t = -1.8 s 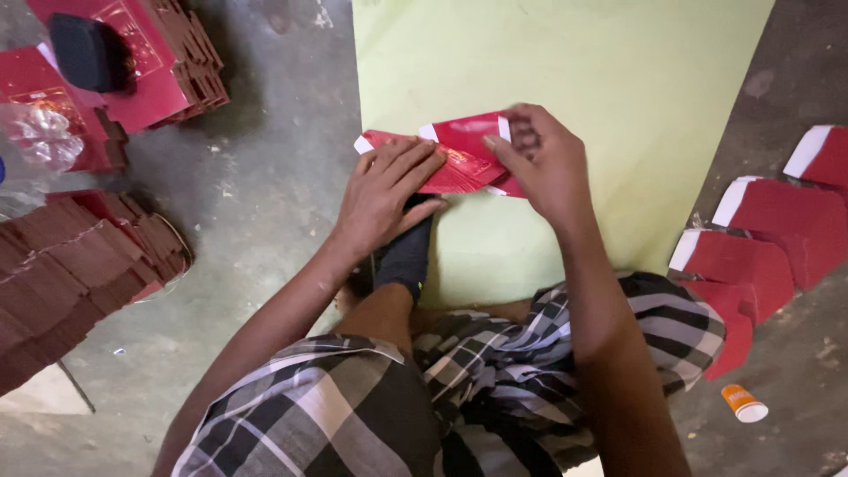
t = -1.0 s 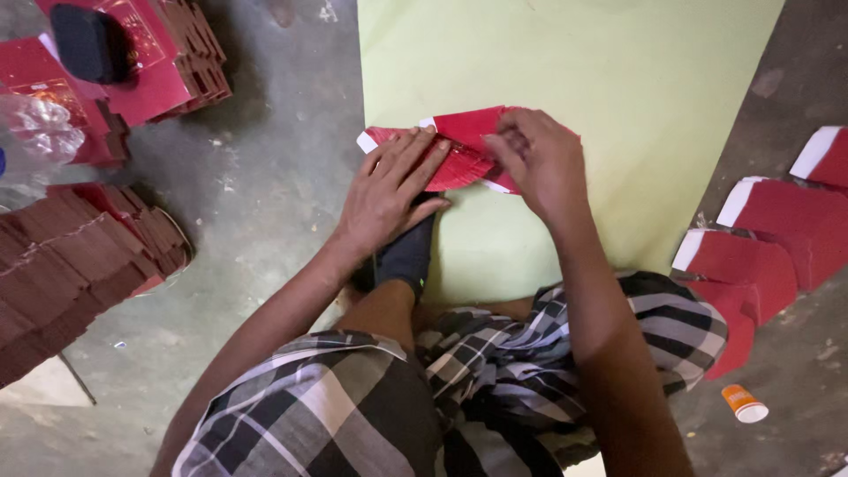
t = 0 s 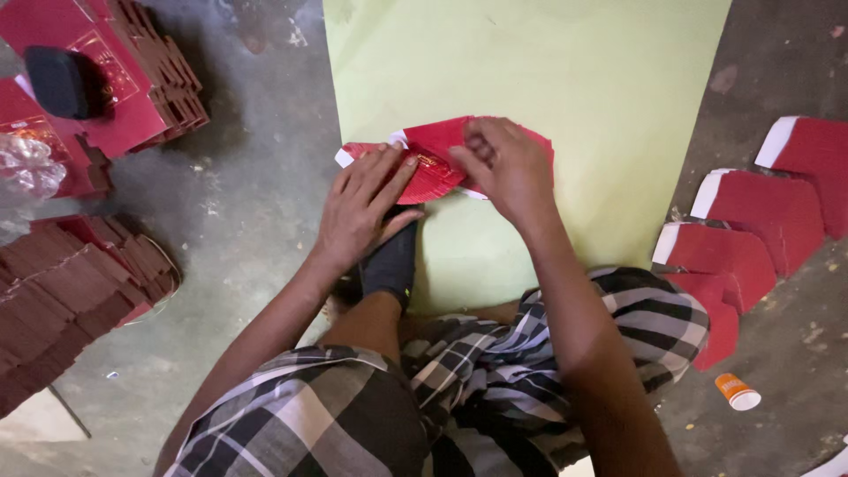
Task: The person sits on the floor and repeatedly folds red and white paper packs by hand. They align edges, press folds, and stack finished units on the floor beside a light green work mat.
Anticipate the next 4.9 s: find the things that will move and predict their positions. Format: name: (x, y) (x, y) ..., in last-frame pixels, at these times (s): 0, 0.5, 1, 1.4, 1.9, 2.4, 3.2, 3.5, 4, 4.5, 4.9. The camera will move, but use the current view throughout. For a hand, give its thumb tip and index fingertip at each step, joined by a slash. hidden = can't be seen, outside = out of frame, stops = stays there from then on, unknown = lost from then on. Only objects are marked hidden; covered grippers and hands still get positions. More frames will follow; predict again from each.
left hand: (416, 215)/(408, 159) (417, 216)/(409, 160) (417, 212)/(409, 157) (412, 212)/(403, 160) (413, 221)/(396, 174) (407, 210)/(403, 165) (406, 216)/(393, 173) (407, 219)/(399, 169) (410, 216)/(402, 165) (411, 216)/(397, 164) (409, 212)/(394, 161)
right hand: (453, 151)/(469, 130) (449, 154)/(464, 140) (443, 156)/(458, 133) (454, 150)/(468, 141) (442, 157)/(450, 128) (443, 153)/(454, 128) (446, 148)/(453, 125) (453, 149)/(462, 137) (457, 144)/(467, 133) (453, 145)/(463, 132) (427, 149)/(440, 123)

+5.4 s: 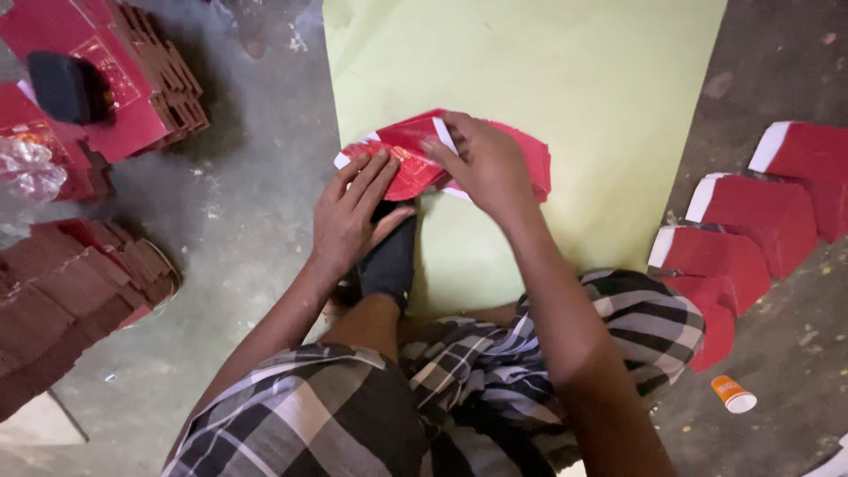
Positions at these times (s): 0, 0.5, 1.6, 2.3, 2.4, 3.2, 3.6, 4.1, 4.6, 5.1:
stack of red and white paper packs: (439, 155) (436, 155) (444, 151) (437, 153) (446, 152) (441, 152) (452, 152) (454, 156) (459, 156) (464, 151)
left hand: (409, 209)/(393, 157) (410, 213)/(387, 159) (407, 210)/(381, 153) (406, 211)/(377, 155) (403, 209)/(379, 157) (402, 205)/(374, 157) (400, 209)/(368, 154) (399, 212)/(370, 157) (394, 204)/(375, 156) (389, 198)/(366, 153)
right hand: (429, 144)/(444, 119) (430, 144)/(445, 121) (413, 146)/(427, 130) (427, 139)/(434, 123) (394, 149)/(407, 126) (398, 137)/(410, 116) (391, 148)/(404, 129) (387, 153)/(401, 132) (387, 148)/(398, 131) (390, 138)/(394, 131)

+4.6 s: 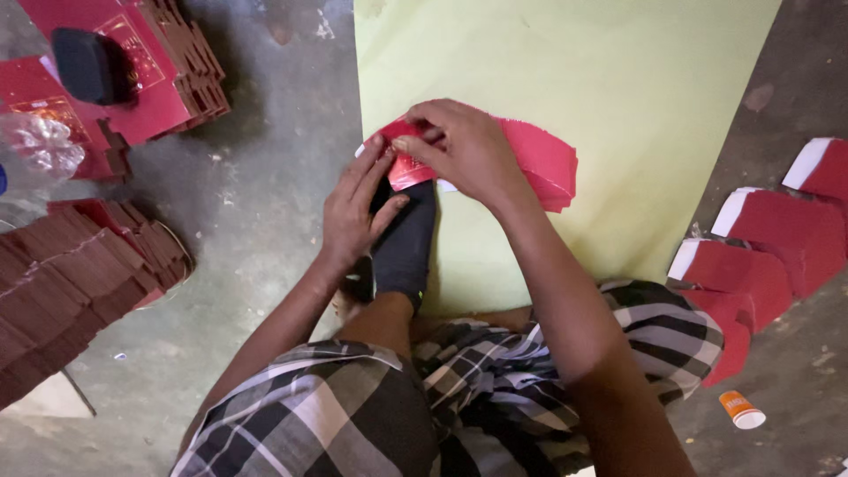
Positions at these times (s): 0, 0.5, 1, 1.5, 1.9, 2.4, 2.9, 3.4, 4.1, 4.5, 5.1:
stack of red and white paper packs: (474, 151) (480, 146) (485, 146) (483, 148) (490, 152) (475, 151) (514, 162) (505, 170) (492, 199) (502, 231) (509, 280)
left hand: (406, 198)/(388, 148) (400, 192)/(378, 145) (391, 184)/(376, 144) (429, 153)/(415, 106) (431, 155)/(403, 101) (430, 157)/(403, 103) (472, 189)/(479, 149) (467, 185)/(493, 128) (510, 199)/(488, 186) (503, 227)/(510, 221) (505, 278)/(519, 257)
right hand: (402, 141)/(412, 124) (406, 131)/(408, 124) (393, 142)/(402, 121) (445, 195)/(438, 155) (423, 149)/(467, 117) (496, 157)/(501, 146) (516, 196)/(563, 135) (584, 177)/(612, 107) (544, 125)/(507, 154) (523, 217)/(586, 161) (612, 297)/(723, 248)

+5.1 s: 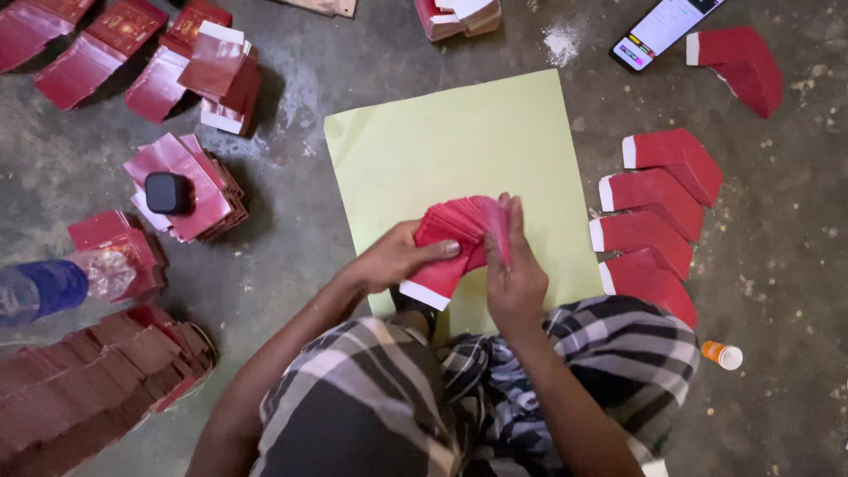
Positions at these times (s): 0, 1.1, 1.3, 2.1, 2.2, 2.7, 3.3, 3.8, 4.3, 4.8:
stack of red and white paper packs: (450, 242) (429, 216) (426, 216) (431, 200) (427, 213) (426, 222) (425, 212) (423, 205) stops
left hand: (450, 248)/(458, 241) (419, 256)/(416, 205) (402, 204)/(408, 196) (404, 197)/(412, 196) (405, 199)/(411, 197) (404, 202)/(407, 200) (426, 230)/(411, 197) (408, 190)/(407, 196) (418, 188)/(413, 191) (414, 185)/(407, 195)
right hand: (505, 219)/(546, 171) (488, 211)/(502, 171) (440, 227)/(461, 180) (453, 200)/(450, 171) (461, 213)/(466, 173) (434, 207)/(442, 171) (459, 210)/(449, 173) (420, 221)/(433, 187) stops

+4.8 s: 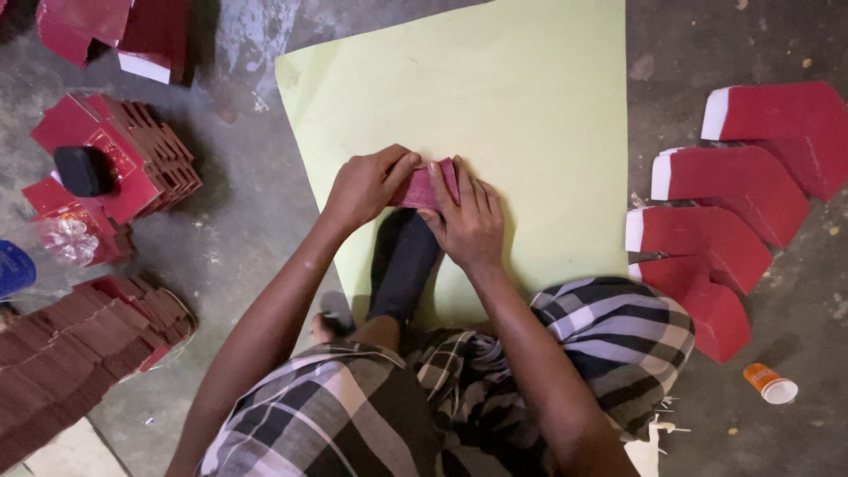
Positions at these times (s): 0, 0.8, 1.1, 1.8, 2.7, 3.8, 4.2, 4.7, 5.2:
left hand: (415, 160)/(410, 168) (417, 156)/(408, 165) (416, 158)/(409, 167) (420, 161)/(413, 163) (412, 155)/(410, 161) (396, 143)/(393, 147) (405, 162)/(405, 161) (397, 181)/(403, 170) (406, 171)/(416, 166)
right hand: (419, 207)/(437, 164) (416, 212)/(434, 165) (417, 214)/(435, 165) (419, 208)/(435, 167) (418, 201)/(437, 161) (415, 205)/(438, 174) (415, 207)/(435, 172) (490, 204)/(513, 150) (447, 237)/(513, 180)

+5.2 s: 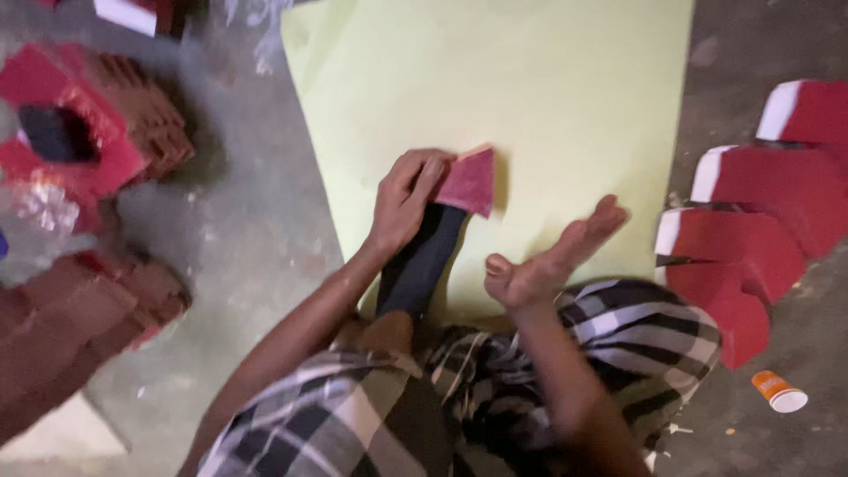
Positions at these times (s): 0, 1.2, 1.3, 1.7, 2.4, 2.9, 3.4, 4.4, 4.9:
stack of red and white paper packs: (464, 182) (476, 159) (480, 155) (473, 167) (478, 140) (475, 232) (472, 216) (454, 181) (454, 165)
left hand: (441, 152)/(452, 148) (480, 158)/(473, 150) (475, 155)/(465, 143) (477, 165)/(467, 156) (465, 152)/(450, 124) (467, 254)/(478, 227) (453, 217)/(471, 205) (424, 167)/(436, 164) (427, 163)/(431, 157)
right hand: (494, 234)/(582, 176) (582, 114)/(547, 125) (581, 133)/(549, 132) (492, 112)/(497, 76) (493, 179)/(495, 152) (477, 210)/(536, 145) (498, 210)/(542, 150) (459, 209)/(487, 155) (499, 152)/(473, 127)

